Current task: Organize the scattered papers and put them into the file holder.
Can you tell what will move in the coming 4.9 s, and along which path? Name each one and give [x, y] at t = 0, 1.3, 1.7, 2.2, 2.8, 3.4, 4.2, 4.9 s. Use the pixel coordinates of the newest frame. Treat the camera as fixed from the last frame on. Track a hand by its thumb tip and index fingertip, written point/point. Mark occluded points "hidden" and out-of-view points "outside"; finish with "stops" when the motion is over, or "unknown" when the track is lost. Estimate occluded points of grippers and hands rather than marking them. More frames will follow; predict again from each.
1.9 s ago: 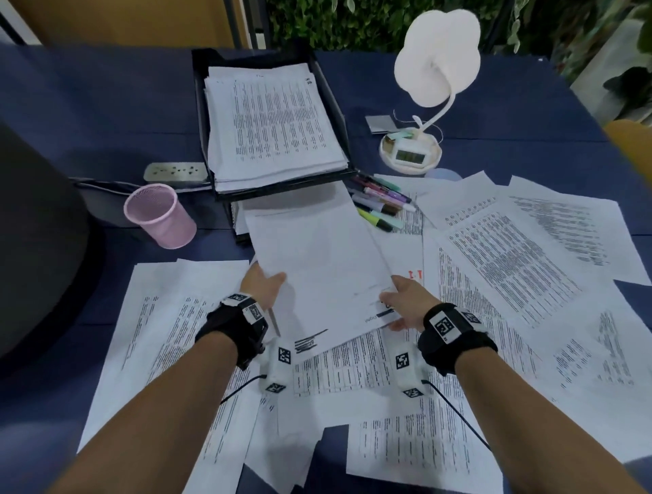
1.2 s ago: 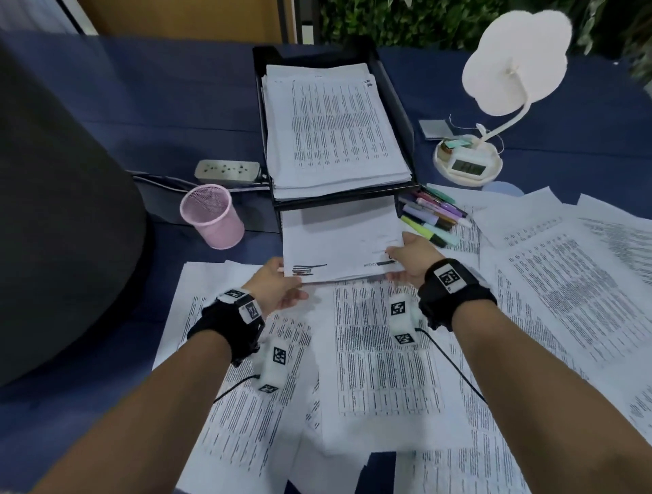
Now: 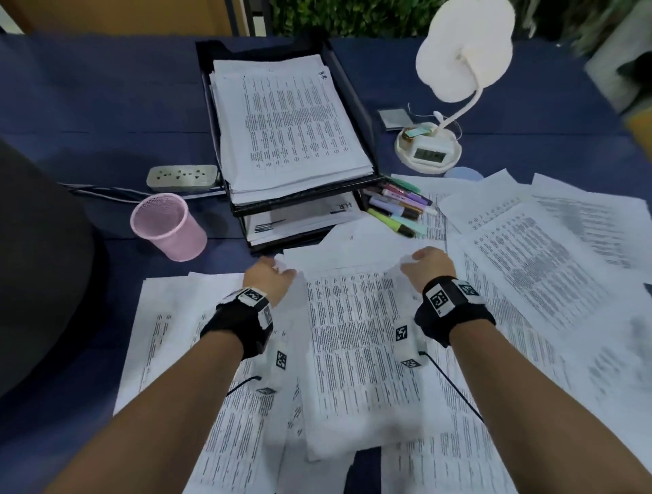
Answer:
stack of printed table sheets: [359, 346] [383, 323] [383, 321] [376, 320] [389, 303] [380, 304] [371, 303] [394, 295]
left hand: [291, 266]/[277, 264] [325, 269]/[319, 268] [325, 269]/[320, 269] [321, 267]/[319, 270] [330, 255]/[318, 254] [332, 265]/[318, 259] [327, 262]/[317, 258] [310, 263]/[308, 259]
right hand: [408, 264]/[413, 258] [455, 264]/[451, 262] [480, 265]/[481, 244] [419, 243]/[422, 231] [441, 268]/[450, 256] [441, 239]/[457, 235] [418, 229]/[407, 229] [446, 256]/[448, 247]

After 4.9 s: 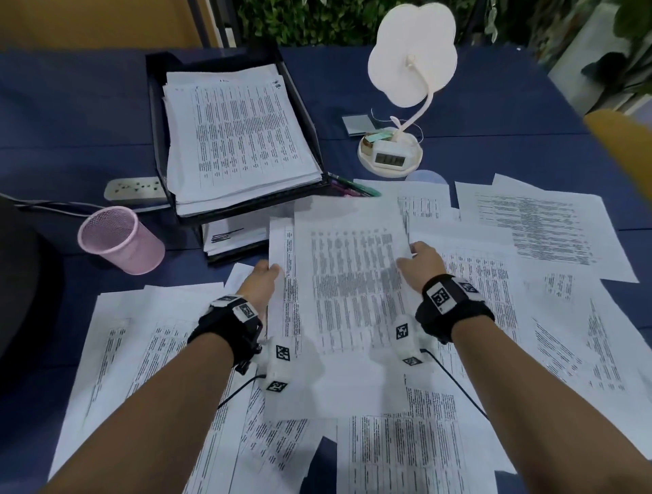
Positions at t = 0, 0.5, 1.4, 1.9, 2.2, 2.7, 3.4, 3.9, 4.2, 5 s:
stack of printed table sheets: [346, 300] [332, 307] [333, 310] [351, 307] [352, 308] [386, 309] [391, 304] [354, 304] [351, 292] [334, 249]
left hand: [268, 271]/[269, 267] [288, 273]/[276, 267] [288, 276]/[278, 270] [284, 272]/[282, 262] [285, 274]/[286, 261] [321, 267]/[319, 259] [350, 264]/[337, 251] [318, 260]/[306, 244] [317, 255]/[307, 234] [295, 218]/[289, 199]
right hand: [402, 259]/[406, 249] [396, 274]/[402, 259] [349, 288]/[343, 250] [414, 273]/[455, 262] [418, 268]/[450, 257] [415, 274]/[442, 261] [423, 260]/[452, 255] [404, 271]/[404, 265] [406, 256]/[408, 255] [390, 247]/[391, 227]

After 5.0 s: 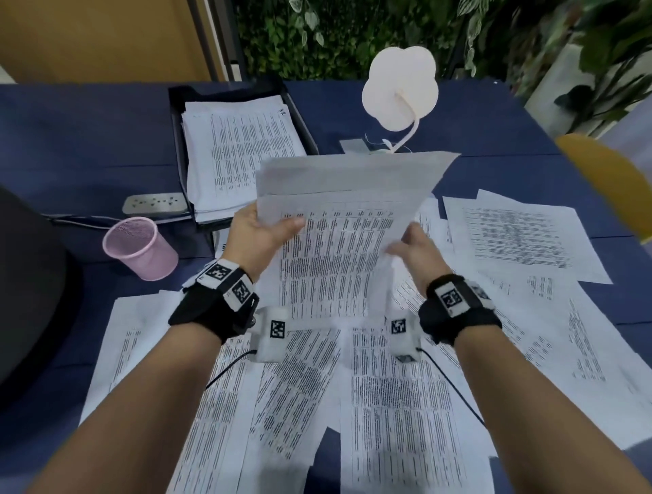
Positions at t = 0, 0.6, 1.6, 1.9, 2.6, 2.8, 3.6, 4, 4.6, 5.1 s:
stack of printed table sheets: [336, 250] [321, 216] [338, 212] [340, 218] [295, 302] [280, 286] [258, 234] [252, 226] [264, 231] [264, 231]
left hand: [303, 221]/[297, 204] [289, 215]/[262, 201] [294, 187]/[276, 170] [289, 223]/[286, 210] [260, 288]/[253, 286] [248, 295]/[243, 296] [230, 239]/[217, 231] [227, 248]/[213, 244] [231, 267]/[224, 250] [301, 293]/[299, 285]
right hand: [385, 248]/[386, 231] [382, 234]/[386, 217] [394, 199]/[403, 183] [387, 241]/[387, 229] [351, 289]/[350, 288] [335, 270]/[334, 269] [313, 245]/[322, 232] [314, 230]/[313, 222] [336, 251]/[332, 246] [423, 293]/[416, 281]

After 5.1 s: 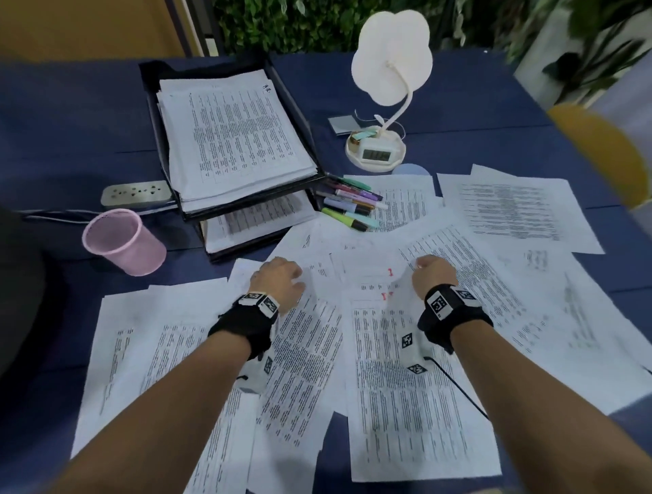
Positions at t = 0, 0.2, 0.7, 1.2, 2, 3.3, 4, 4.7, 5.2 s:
printed sheets marked I.T in red: [392, 341] [392, 341] [396, 321] [388, 280] [395, 160] [363, 184] [357, 209] [296, 311] [303, 312]
left hand: [300, 280]/[297, 272] [330, 283]/[320, 262] [356, 270]/[334, 242] [354, 229]/[357, 214] [337, 125]/[337, 117] [318, 183]/[297, 161] [335, 195]/[326, 195] [268, 284]/[254, 288] [269, 278]/[259, 283]
right hand: [423, 273]/[415, 262] [441, 278]/[447, 266] [436, 275]/[485, 257] [441, 237]/[480, 241] [420, 218]/[447, 196] [412, 192]/[417, 167] [405, 197]/[413, 179] [373, 307]/[378, 262] [394, 251]/[396, 248]

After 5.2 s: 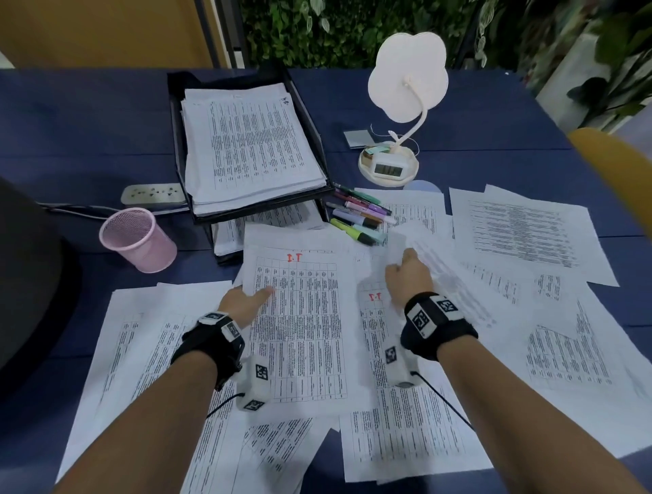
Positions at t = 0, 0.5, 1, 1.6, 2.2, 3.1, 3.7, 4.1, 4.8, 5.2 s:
printed sheets marked I.T in red: [303, 321] [331, 309] [338, 297] [321, 307] [316, 308] [315, 314] [336, 314] [332, 334] [339, 285] [352, 210]
left hand: [271, 284]/[261, 289] [273, 279]/[270, 271] [279, 260]/[274, 261] [284, 278]/[278, 272] [279, 283]/[274, 277] [285, 286]/[277, 281] [270, 253]/[264, 277] [302, 276]/[290, 277] [304, 254]/[302, 244] [309, 191]/[289, 172]
right hand: [398, 266]/[400, 264] [403, 266]/[424, 254] [409, 261]/[399, 255] [414, 277]/[434, 267] [418, 287]/[441, 277] [507, 121]/[531, 120] [448, 177]/[462, 163] [374, 272]/[398, 263] [385, 254]/[387, 252] [401, 195]/[413, 183]

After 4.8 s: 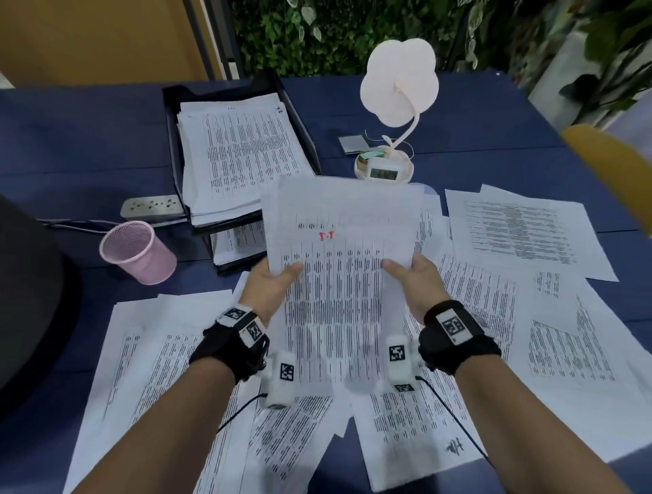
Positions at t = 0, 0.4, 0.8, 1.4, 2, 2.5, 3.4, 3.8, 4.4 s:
printed sheets marked I.T in red: [338, 290] [347, 215] [347, 230] [332, 283] [282, 285] [263, 256] [265, 235] stops
left hand: [301, 260]/[299, 251] [304, 199]/[284, 181] [314, 224]/[289, 206] [294, 272]/[283, 266] [245, 319]/[243, 311] [221, 255]/[216, 253] [228, 261]/[222, 253] [226, 318]/[227, 288] [220, 314]/[222, 303]
right hand: [382, 258]/[385, 255] [395, 199]/[406, 187] [394, 233]/[401, 212] [379, 274]/[383, 253] [317, 270]/[328, 259] [310, 265]/[320, 247] [341, 249]/[334, 239] [331, 301]/[340, 296] [343, 303]/[344, 289]

